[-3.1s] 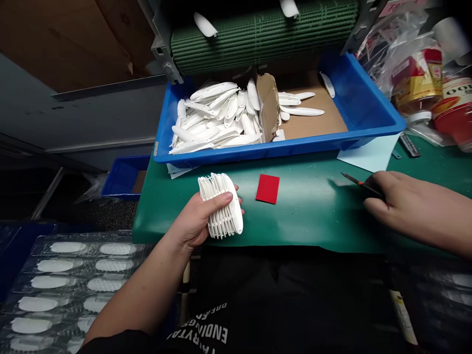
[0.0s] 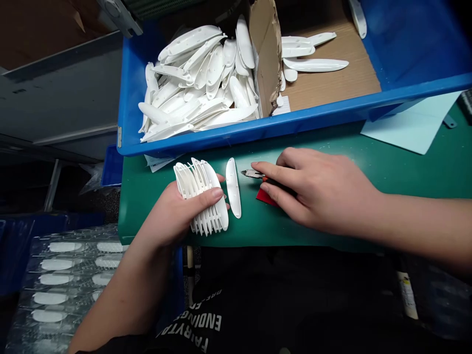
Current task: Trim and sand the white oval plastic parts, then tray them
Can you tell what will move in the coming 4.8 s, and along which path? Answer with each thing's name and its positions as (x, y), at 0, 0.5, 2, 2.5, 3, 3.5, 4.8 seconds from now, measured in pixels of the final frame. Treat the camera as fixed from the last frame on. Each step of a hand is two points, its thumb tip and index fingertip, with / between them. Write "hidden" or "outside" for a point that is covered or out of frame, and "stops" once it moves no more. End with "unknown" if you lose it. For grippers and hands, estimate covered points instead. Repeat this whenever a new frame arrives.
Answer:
stack of white oval plastic parts: (201, 195) (211, 184) (212, 181) stops
small cutting pliers: (259, 176) (249, 194) (250, 197) (249, 194) (249, 195) (256, 190) (258, 183)
left hand: (223, 191)/(222, 180) (234, 173)/(233, 163) (238, 170)/(232, 162) (237, 169)/(229, 159) (240, 168)/(230, 159) (238, 164)/(230, 159) (236, 165)/(230, 161)
right hand: (267, 187)/(254, 169) (257, 202)/(243, 186) (258, 203)/(243, 188) (256, 202)/(243, 184) (257, 202)/(246, 186) (260, 197)/(244, 181) (263, 192)/(249, 179)

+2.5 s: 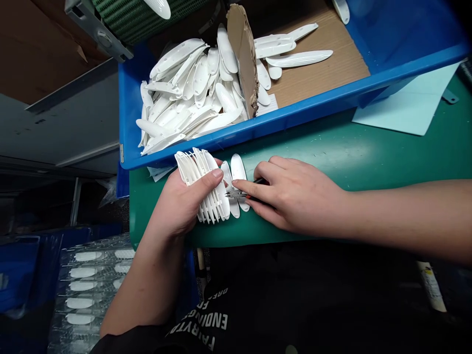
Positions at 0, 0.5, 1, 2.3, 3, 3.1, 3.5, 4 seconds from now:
small cutting pliers: (243, 195) (243, 196) (248, 191) (250, 183) (244, 196) stops
right hand: (250, 202)/(236, 185) (250, 202)/(240, 187) (252, 197)/(236, 182) (255, 192)/(242, 180) (249, 202)/(238, 186) stops

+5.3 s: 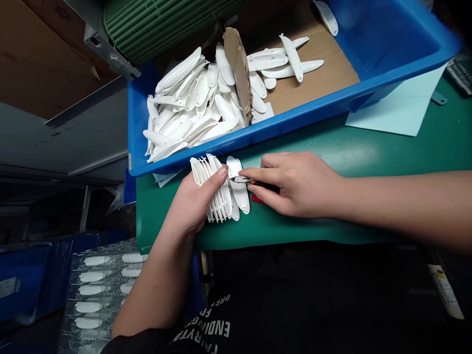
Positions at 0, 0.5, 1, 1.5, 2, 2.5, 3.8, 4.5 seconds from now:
stack of white oval plastic parts: (212, 187) (210, 184) (215, 186) (215, 184) (215, 184) (214, 180) (208, 179) (204, 180)
small cutting pliers: (249, 181) (252, 183) (248, 194) (247, 193) (250, 189) (250, 186) (243, 198) (245, 192)
left hand: (228, 168)/(228, 168) (229, 168)/(223, 164) (235, 169)/(228, 167) (232, 170)/(229, 164) (231, 168)/(225, 169) (227, 163)/(221, 163) (226, 162)/(222, 162) (219, 161)/(218, 161)
right hand: (253, 188)/(241, 177) (255, 190)/(242, 178) (253, 199)/(241, 187) (252, 199)/(243, 184) (253, 196)/(244, 186) (254, 194)/(244, 182) (248, 205)/(238, 190) (249, 200)/(236, 187)

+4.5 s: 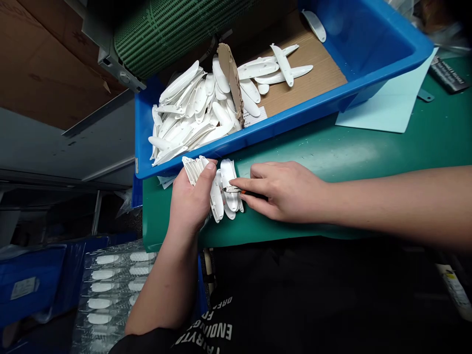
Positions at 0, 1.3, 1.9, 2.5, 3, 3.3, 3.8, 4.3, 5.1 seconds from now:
stack of white oval plastic parts: (203, 180) (203, 180) (203, 176) (203, 179) (203, 181) (202, 180) (203, 179) (204, 180) (194, 190)
small cutting pliers: (240, 191) (239, 198) (239, 197) (238, 201) (239, 199) (240, 199) (239, 201) (242, 184) (244, 186)
left hand: (215, 162)/(216, 163) (215, 162)/(215, 156) (215, 159)/(215, 153) (212, 161)/(216, 155) (215, 162)/(216, 159) (213, 162)/(215, 158) (213, 163)/(215, 158) (212, 169)/(209, 177) (203, 178)/(202, 179)
right hand: (243, 198)/(233, 186) (242, 205)/(229, 191) (243, 203)/(235, 190) (243, 208)/(235, 195) (244, 205)/(232, 191) (244, 205)/(232, 190) (244, 206)/(234, 194) (246, 191)/(232, 178) (246, 194)/(233, 180)

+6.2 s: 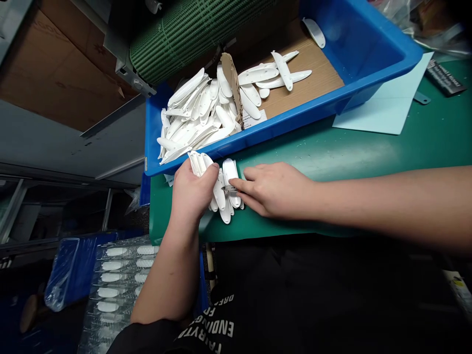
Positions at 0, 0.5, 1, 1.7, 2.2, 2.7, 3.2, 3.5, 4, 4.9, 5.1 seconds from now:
stack of white oval plastic parts: (205, 172) (197, 180) (205, 176) (207, 169) (206, 168) (193, 178) (208, 178) (210, 177) (211, 177) (213, 169) (211, 167)
small cutting pliers: (238, 190) (242, 182) (238, 187) (237, 190) (242, 175) (243, 177) (236, 190) (238, 191) (237, 192) (243, 172) (244, 171)
left hand: (216, 165)/(211, 168) (209, 170)/(204, 177) (217, 167)/(211, 171) (216, 165)/(213, 168) (216, 161)/(212, 165) (199, 170)/(203, 174) (211, 166)/(213, 169) (214, 167)/(211, 176) (217, 165)/(213, 175) (233, 173)/(218, 168) (231, 171)/(218, 169)
right hand: (238, 196)/(234, 185) (242, 188)/(233, 176) (240, 194)/(228, 179) (240, 195)/(234, 183) (244, 181)/(234, 168) (244, 183)/(235, 171) (241, 197)/(229, 184) (242, 196)/(233, 183) (241, 199)/(231, 183) (244, 180)/(231, 168) (245, 179)/(230, 166)

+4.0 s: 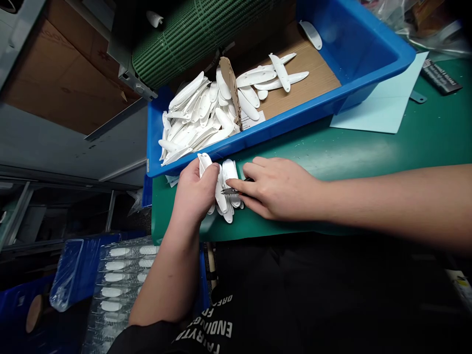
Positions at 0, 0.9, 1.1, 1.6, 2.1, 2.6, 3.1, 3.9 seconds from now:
stack of white oval plastic parts: (211, 177) (213, 169) (211, 167) (205, 183) (215, 180) (215, 179) (221, 188) (226, 195)
small cutting pliers: (237, 192) (241, 172) (243, 171) (243, 173) (237, 191) (237, 193) (253, 176) (281, 180)
red square sanding pad: (253, 194) (253, 194) (253, 194) hidden hidden hidden (261, 186) (293, 187)
left hand: (216, 165)/(213, 175) (233, 173)/(218, 168) (231, 171)/(217, 169) (211, 166)/(206, 169) (218, 168)/(215, 171) (220, 168)/(215, 172) (221, 169)/(213, 184) (258, 185)/(222, 171)
right hand: (240, 198)/(231, 182) (242, 179)/(230, 168) (243, 179)/(230, 166) (242, 181)/(229, 167) (239, 197)/(233, 184) (238, 198)/(234, 188) (254, 200)/(260, 177) (308, 194)/(292, 181)

